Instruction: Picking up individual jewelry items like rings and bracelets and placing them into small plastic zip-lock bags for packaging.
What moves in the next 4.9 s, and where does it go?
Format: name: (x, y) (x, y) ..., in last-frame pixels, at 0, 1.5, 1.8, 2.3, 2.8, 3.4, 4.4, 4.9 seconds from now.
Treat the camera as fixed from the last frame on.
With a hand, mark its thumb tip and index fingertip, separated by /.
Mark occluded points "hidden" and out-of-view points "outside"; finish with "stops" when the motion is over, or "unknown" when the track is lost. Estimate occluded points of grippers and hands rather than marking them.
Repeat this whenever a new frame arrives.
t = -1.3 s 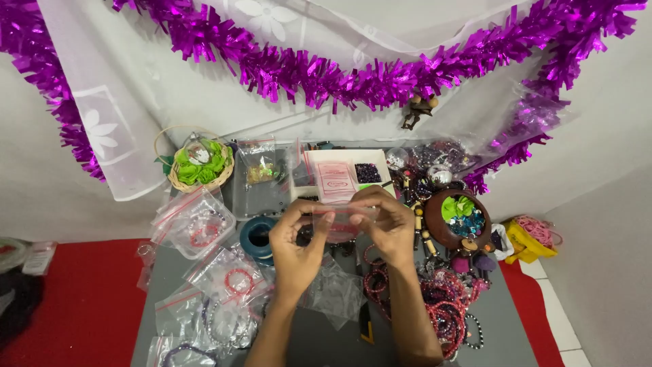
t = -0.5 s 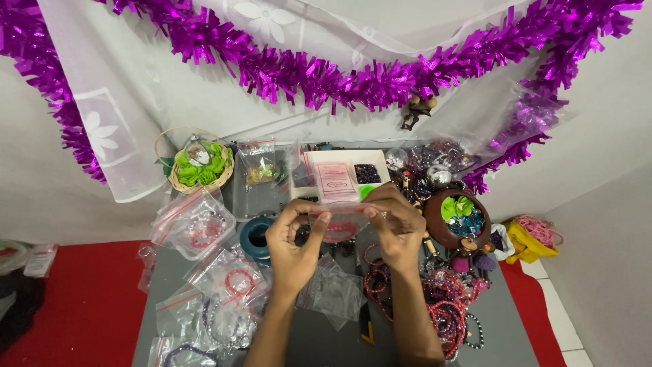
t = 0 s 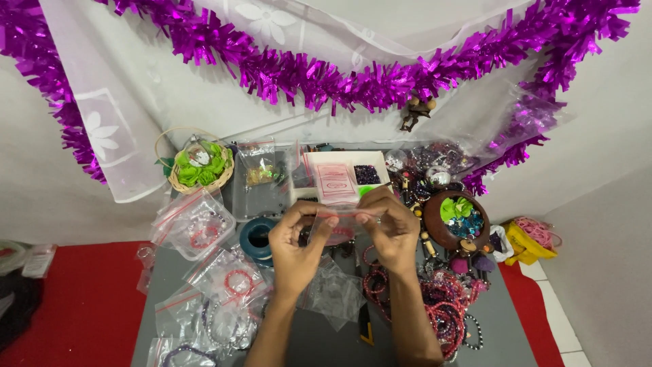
zip bag with red bead bracelet: (340, 224) (344, 228) (367, 212) (354, 214) (336, 201) (290, 158) (273, 163) (251, 186)
zip bags of packed jewelry: (302, 165) (302, 165) (302, 165) (302, 165) (302, 165) (288, 164) (285, 151) (249, 187)
left hand: (337, 215)/(334, 214) (325, 208)/(326, 203) (345, 231)/(340, 209) (333, 233)/(328, 216) (265, 209)/(274, 197) (263, 204)/(268, 194) stops
right hand: (358, 213)/(358, 216) (367, 207)/(366, 204) (402, 190)/(402, 190) (380, 202)/(386, 176) (343, 206)/(340, 199) (286, 151)/(292, 135) (292, 157)/(301, 155) (263, 190)/(259, 187)

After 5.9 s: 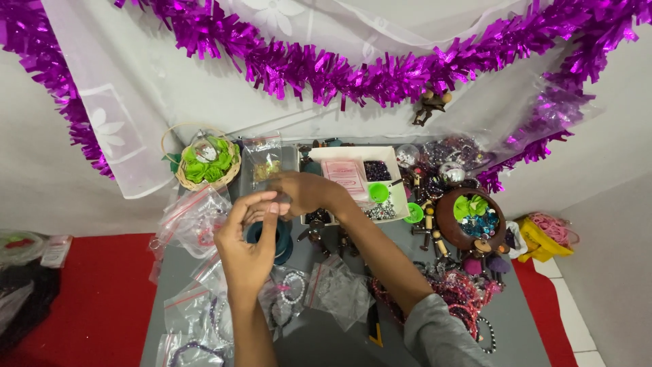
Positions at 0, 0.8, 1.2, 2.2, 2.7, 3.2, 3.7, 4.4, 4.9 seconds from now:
clear zip bag with red seal: (339, 288) (339, 288) (339, 288) (330, 289) (339, 270) (345, 225) (322, 209) (336, 208) (330, 215)
zip bags of packed jewelry: (260, 192) (262, 193) (258, 209) stops
left hand: (275, 204)/(276, 195) (277, 206)/(279, 197) (281, 209)/(287, 202) (308, 221)/(308, 208) (322, 227)/(321, 209) (328, 226)/(330, 221) (340, 230)/(335, 226) (343, 226)/(337, 224) (349, 232)/(341, 228)
right hand: (285, 219)/(275, 196) (293, 211)/(286, 197) (331, 240)/(336, 233) (345, 304)/(342, 269) (356, 267)/(353, 258) (368, 218)/(373, 192) (323, 248)/(339, 238) (340, 239)/(347, 233) (336, 247)/(347, 233)

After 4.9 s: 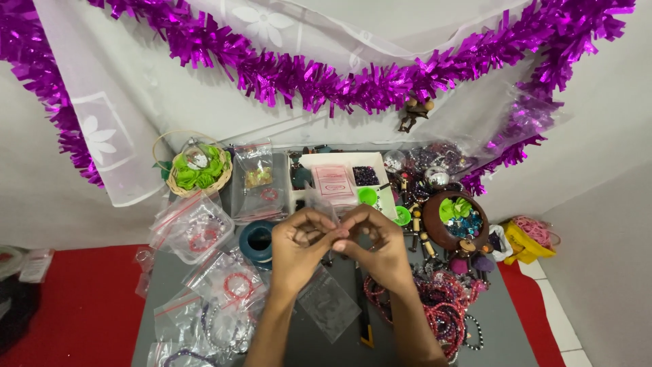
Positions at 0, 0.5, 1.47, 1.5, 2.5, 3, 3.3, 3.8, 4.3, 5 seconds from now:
clear zip bag with red seal: (326, 211) (331, 208) (333, 216) (333, 216) (350, 223) (348, 224) (349, 234) (346, 232) (350, 220) (352, 225)
pink-red bead bracelet: (378, 254) (378, 254) (378, 254) (378, 254) (378, 254) (378, 254) (378, 254) (378, 254) (378, 254) (412, 215)
left hand: (343, 230)/(335, 226) (349, 227)/(343, 224) (338, 214)/(337, 213) (339, 214)/(338, 214) (318, 225)/(318, 218) (334, 232)/(324, 204) (329, 227)/(317, 227) (364, 263)/(351, 195) (342, 224)/(337, 198) (331, 220)/(331, 193)
right hand: (331, 245)/(342, 232) (347, 223)/(345, 229) (342, 221)/(342, 206) (342, 224)/(341, 207) (379, 225)/(380, 198) (383, 226)/(379, 197) (379, 235)/(371, 212) (364, 240)/(350, 215) (389, 219)/(385, 218) (407, 219)/(403, 207)

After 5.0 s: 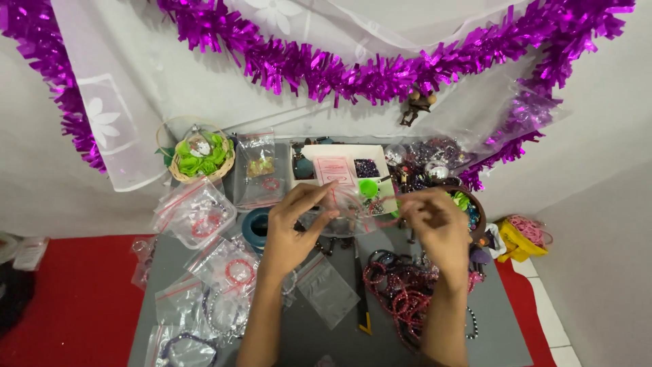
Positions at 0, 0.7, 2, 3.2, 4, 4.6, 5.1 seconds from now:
clear zip bag with red seal: (357, 210) (352, 218) (343, 215) (346, 220) (348, 218) (345, 224) (339, 226)
pink-red bead bracelet: (412, 205) (359, 209) (343, 216) (348, 226) (347, 228) (344, 238) (336, 239)
left hand: (334, 207)/(335, 180) (341, 220)/(341, 193) (329, 200)/(332, 202) (344, 207)/(347, 211) (342, 208)/(341, 206) (346, 205)/(341, 207) (326, 203)/(324, 206)
right hand: (406, 210)/(403, 199) (368, 210)/(375, 199) (350, 215)/(354, 203) (349, 212)/(350, 211) (362, 206)/(364, 208) (369, 196)/(367, 207) (361, 203)/(357, 207)

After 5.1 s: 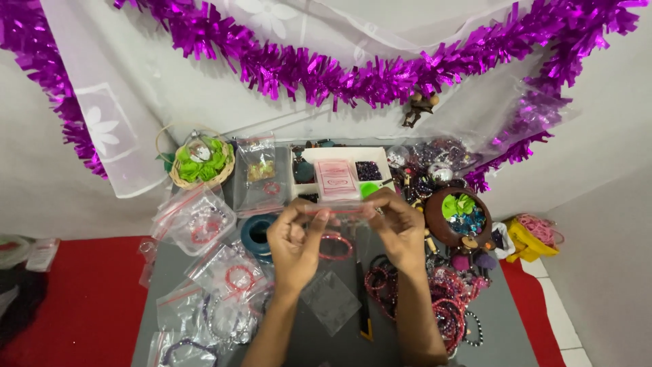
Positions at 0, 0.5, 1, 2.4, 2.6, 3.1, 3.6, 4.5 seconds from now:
clear zip bag with red seal: (339, 231) (335, 222) (362, 208) (343, 222) (345, 222) (352, 226) (331, 186) (264, 185)
pink-red bead bracelet: (334, 247) (330, 237) (347, 222) (338, 238) (341, 239) (349, 240) (316, 190) (262, 188)
left hand: (326, 209)/(324, 211) (323, 204)/(327, 202) (345, 217)/(348, 209) (326, 222)/(322, 221) (325, 221)/(324, 221) (339, 227)/(337, 224) (324, 240)/(316, 231) (325, 253)/(322, 244)
right hand: (362, 208)/(359, 212) (359, 203)/(355, 204) (372, 206)/(376, 204) (353, 228)/(352, 226) (354, 228)/(349, 227) (353, 224)/(356, 213) (344, 183)/(342, 176) (271, 175)/(259, 168)

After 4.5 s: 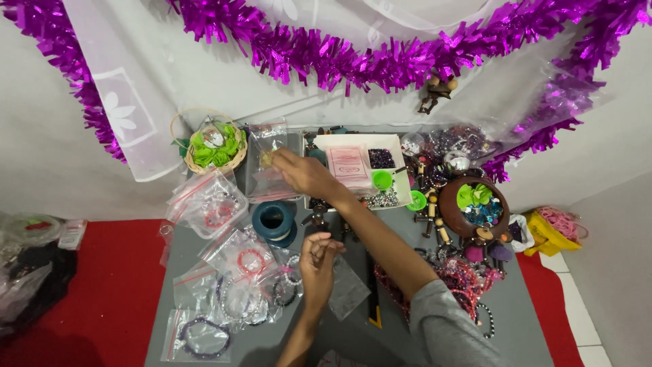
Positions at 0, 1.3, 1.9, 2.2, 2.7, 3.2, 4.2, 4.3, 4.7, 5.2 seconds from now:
zip bag with red bead bracelet: (272, 182) (275, 178) (276, 188) (278, 184) (298, 139) (305, 142) (312, 149) stops
clear zip bag with red seal: (273, 175) (275, 175) (278, 187) (279, 182) (298, 139) (305, 142) (312, 149) stops
zip bags of packed jewelry: (272, 190) (275, 184) (275, 190) (277, 184) (298, 139) (305, 142) (312, 149) stops
right hand: (280, 166)/(268, 159) (295, 168)/(275, 155) (298, 190)/(286, 184) (297, 183)/(292, 182) (302, 140)/(305, 120) (303, 141)/(316, 116) (352, 182)/(354, 183) (354, 182)/(357, 182) (352, 183)/(354, 179) (362, 191)/(362, 185)

